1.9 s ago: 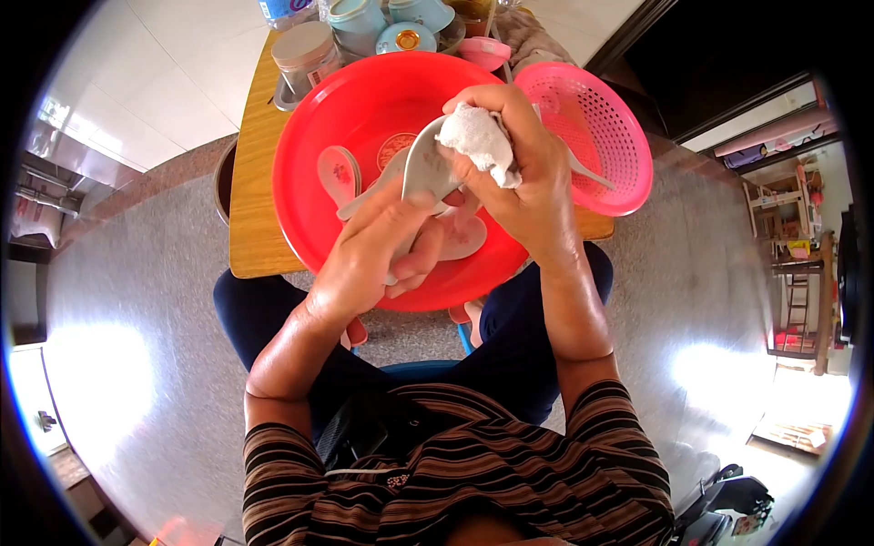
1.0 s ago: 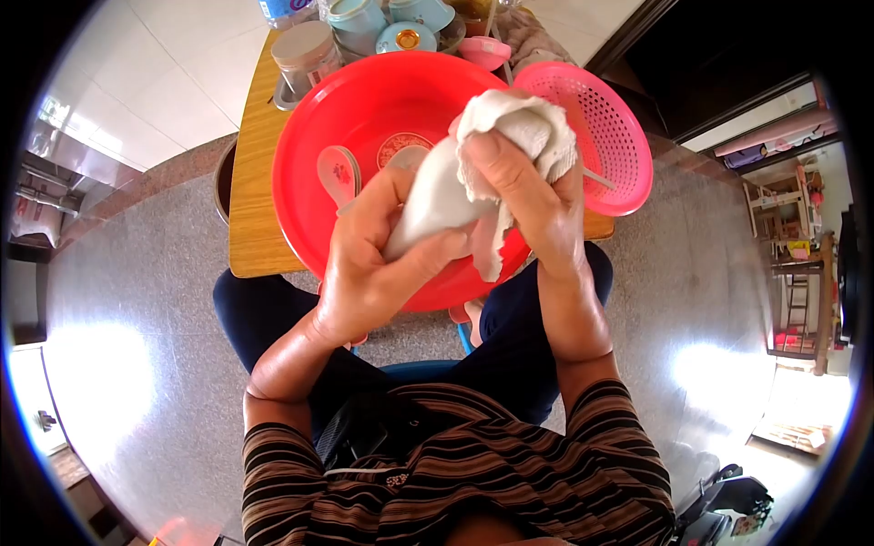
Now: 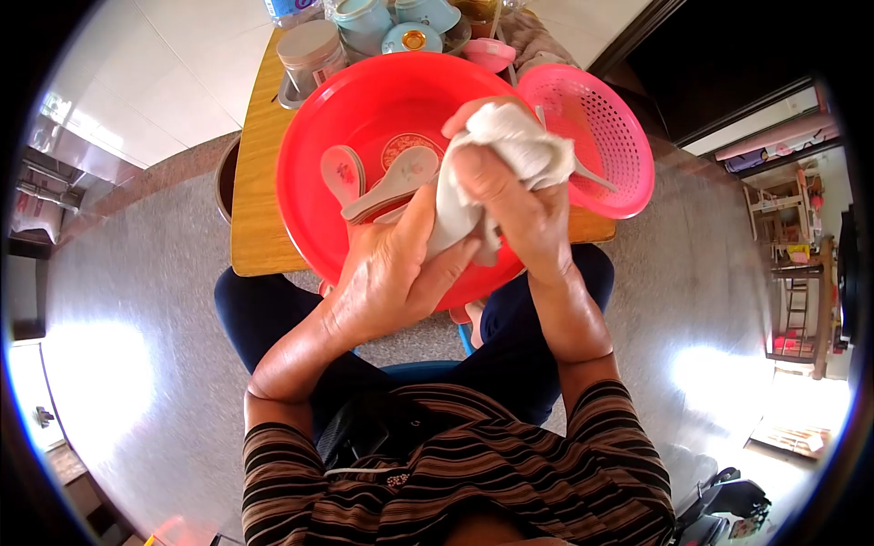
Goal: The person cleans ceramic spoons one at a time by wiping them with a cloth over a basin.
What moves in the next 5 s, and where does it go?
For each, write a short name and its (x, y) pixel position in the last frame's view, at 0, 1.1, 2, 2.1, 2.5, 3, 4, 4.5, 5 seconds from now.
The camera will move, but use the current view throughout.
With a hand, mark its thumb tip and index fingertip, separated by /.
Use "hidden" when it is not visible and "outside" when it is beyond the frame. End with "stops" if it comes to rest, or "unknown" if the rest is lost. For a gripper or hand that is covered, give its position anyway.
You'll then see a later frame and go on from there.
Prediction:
white wiping cloth: (513, 150) (476, 169) (435, 189) (433, 192) (424, 190) (450, 181) (441, 191) (429, 196) (438, 195)
white ceramic soup spoon: (452, 207) (421, 169) (415, 141) (412, 138) (414, 142) (420, 182) hidden hidden (417, 158)
left hand: (469, 240)/(461, 202) (436, 203)/(453, 201) (401, 172)/(436, 179) (401, 174)/(430, 166) (429, 194)/(433, 160) (447, 205)/(450, 160) unknown
right hand: (447, 159)/(450, 135) (432, 166)/(447, 124) (420, 179)/(417, 160) (410, 190)/(414, 175) (416, 185)/(422, 170) (432, 176)/(447, 154) (421, 183)/(430, 165) (413, 188)/(424, 173) (420, 179)/(431, 165)

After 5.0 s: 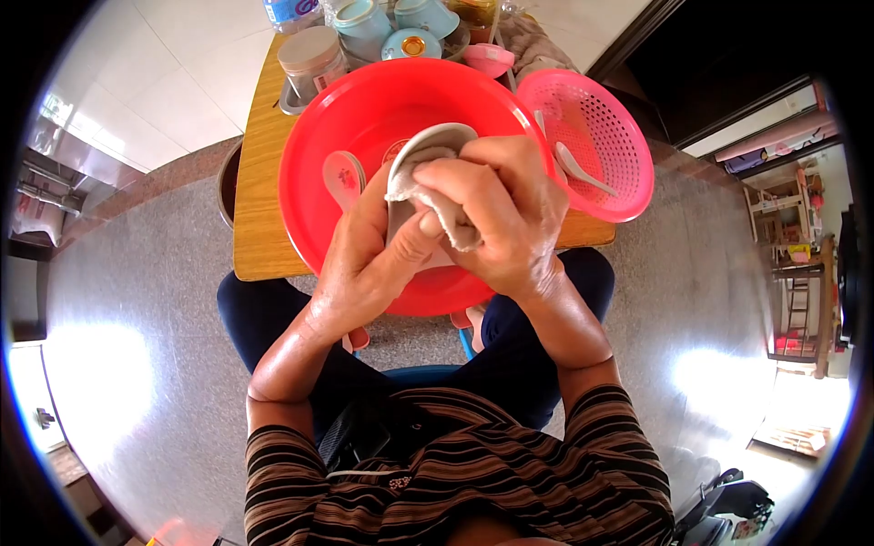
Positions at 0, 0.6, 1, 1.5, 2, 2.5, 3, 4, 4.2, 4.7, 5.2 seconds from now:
white wiping cloth: (437, 199) (423, 198) (458, 186) (459, 182) (457, 183) (453, 190) (456, 189) (520, 116) (479, 105) (481, 102) (449, 135)
white ceramic soup spoon: (417, 164) (416, 156) (421, 187) (422, 183) (419, 181) (418, 180) (420, 179) (407, 123) (404, 135) (412, 147) (396, 136)
left hand: (444, 213)/(444, 161) (434, 204)/(438, 161) (442, 208)/(446, 165) (438, 207)/(445, 168) (429, 201)/(444, 174) (429, 203)/(439, 171) (436, 206)/(443, 171) (407, 141)/(402, 146) (409, 154)/(386, 121) (410, 161)/(386, 123) (421, 161)/(387, 119)
right hand: (419, 184)/(429, 171) (414, 189)/(426, 177) (438, 174)/(454, 161) (443, 171)/(457, 157) (435, 175)/(449, 160) (438, 173)/(447, 157) (439, 173)/(454, 157) (500, 111)/(513, 83) (459, 108)/(466, 74) (451, 114)/(459, 93) (430, 132)/(430, 106)

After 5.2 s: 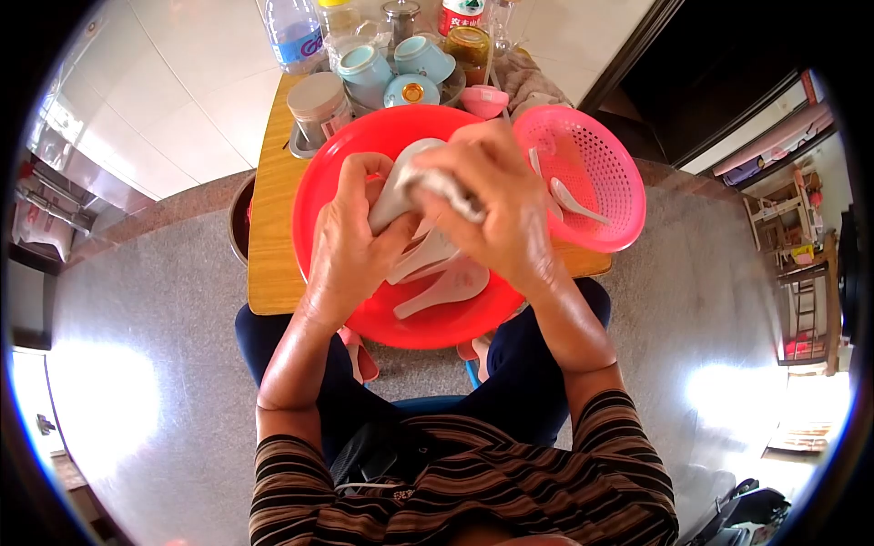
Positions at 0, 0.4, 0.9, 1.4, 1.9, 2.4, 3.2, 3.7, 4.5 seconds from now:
white wiping cloth: (444, 188) (489, 167) (468, 189) (436, 208) (500, 177) (660, 156) (613, 165) (564, 154) (520, 165)
white ceramic soup spoon: (397, 187) (413, 166) (424, 192) (418, 182) (426, 208) (625, 146) (573, 179) stops
white ceramic soup spoon: (425, 255) (425, 255) (425, 255) (425, 255) (425, 255) (425, 255) (425, 255) (442, 241) (445, 198)
left hand: (420, 209)/(389, 171) (414, 203)/(411, 186) (425, 240)/(456, 213) (423, 236)/(448, 215) (432, 232)/(451, 237) (405, 241)/(388, 206) (418, 281)/(395, 247) (402, 249)/(390, 241) (406, 210)/(411, 214)
right hand: (427, 185)/(426, 163) (456, 170)/(466, 141) (449, 177)/(459, 161) (438, 189)/(441, 178) (448, 190)/(452, 160) (649, 130)/(656, 121) (604, 160)/(607, 138) (543, 152)/(552, 118) (480, 156)/(470, 152)

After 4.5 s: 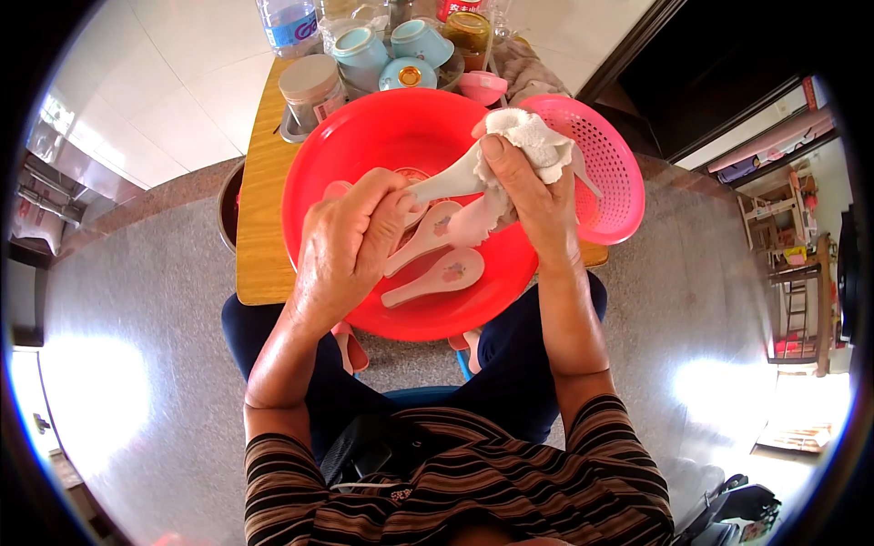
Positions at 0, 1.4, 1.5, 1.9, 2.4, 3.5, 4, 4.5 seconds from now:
white wiping cloth: (524, 150) (490, 202) (497, 201) (567, 205) (462, 180) (458, 187) (474, 179) (476, 174)
white ceramic soup spoon: (451, 180) (448, 226) (455, 226) (485, 232) (439, 166) (432, 160) (437, 167) (438, 168)
left hand: (403, 195)/(408, 199) (456, 252)/(451, 229) (457, 248)/(451, 233) (435, 222)/(450, 266) (424, 210)/(439, 192) (416, 220)/(430, 175) (424, 222)/(434, 174) (427, 225)/(437, 175)
right hand: (483, 139)/(472, 136) (451, 216)/(448, 158) (454, 215)/(454, 160) (485, 192)/(501, 163) (445, 172)/(451, 151) (444, 173)/(451, 163) (456, 165)/(466, 157) (462, 158)/(469, 154)

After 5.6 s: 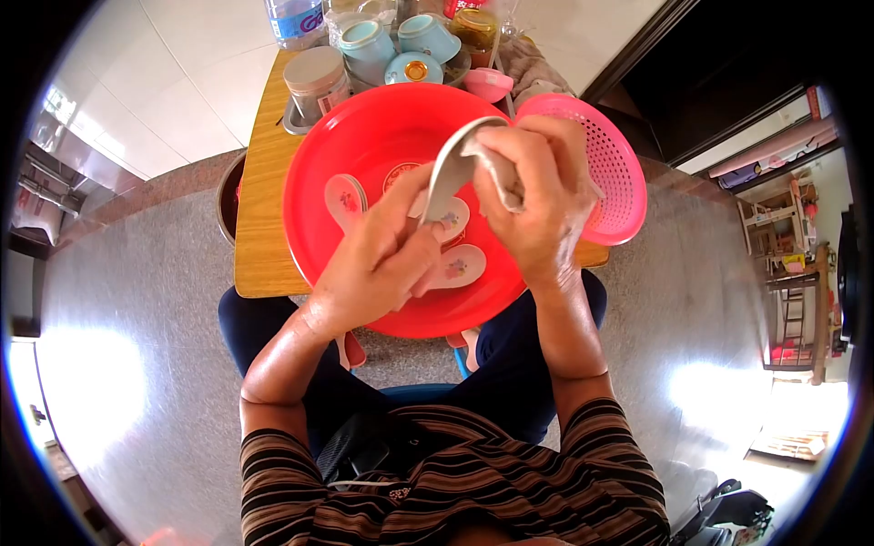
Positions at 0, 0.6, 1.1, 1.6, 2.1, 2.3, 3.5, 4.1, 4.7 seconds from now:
white wiping cloth: (497, 172) (474, 190) (479, 183) (491, 180) (499, 178) (456, 204) (479, 254) (486, 246) (479, 234)
white ceramic soup spoon: (452, 164) (443, 151) (440, 147) (442, 151) (448, 163) (451, 142) (468, 165) (469, 176) (457, 167)
left hand: (439, 222)/(448, 174) (430, 217)/(441, 167) (425, 211)/(433, 160) (426, 215)/(439, 165) (435, 223)/(448, 173) (430, 210)/(442, 166) (447, 245)/(464, 271) (459, 244)/(476, 279) (458, 247)/(471, 274)
right hand: (475, 155)/(485, 143) (460, 171)/(466, 157) (458, 170)/(470, 157) (469, 163)/(480, 146) (477, 158)/(483, 142) (431, 192)/(436, 176) (437, 265)/(438, 208) (441, 245)/(457, 190) (437, 227)/(450, 173)

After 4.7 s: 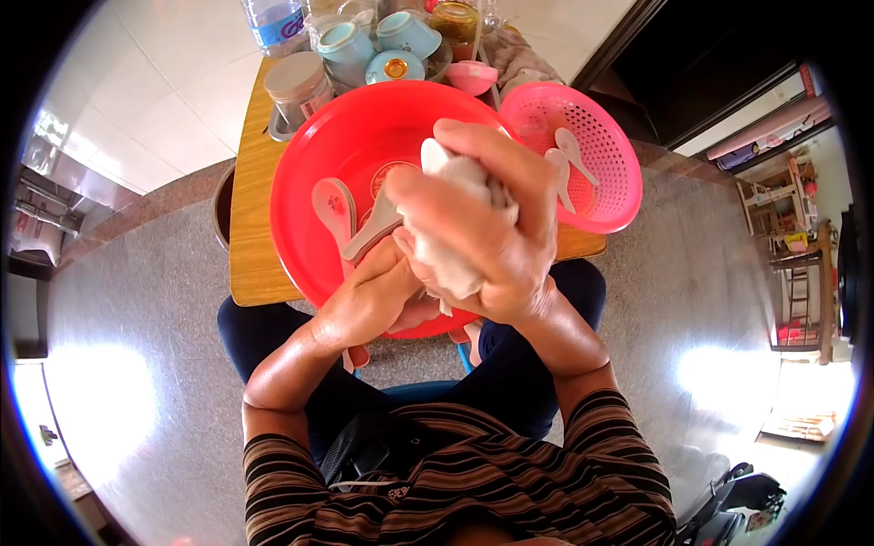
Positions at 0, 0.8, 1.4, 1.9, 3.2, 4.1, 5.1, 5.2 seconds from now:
white wiping cloth: (453, 232) (467, 226) (390, 178) (411, 170) (415, 172) (394, 203) (463, 175) (423, 166)
white ceramic soup spoon: (436, 164) hidden hidden (451, 202) (452, 215) (448, 213) (416, 177) (422, 155)
left hand: (439, 246)/(458, 272) (442, 249)/(459, 269) (414, 232)/(435, 249) (431, 245)/(453, 252) (433, 251)/(444, 257) (430, 241)/(440, 254) (410, 204)/(435, 226) (404, 202)/(431, 217)
right hand: (412, 227)/(414, 173) (413, 230)/(420, 182) (397, 214)/(424, 127) (415, 243)/(415, 135) (412, 232)/(439, 160) (414, 225)/(413, 177) (445, 200)/(486, 144) (430, 196)/(442, 172)

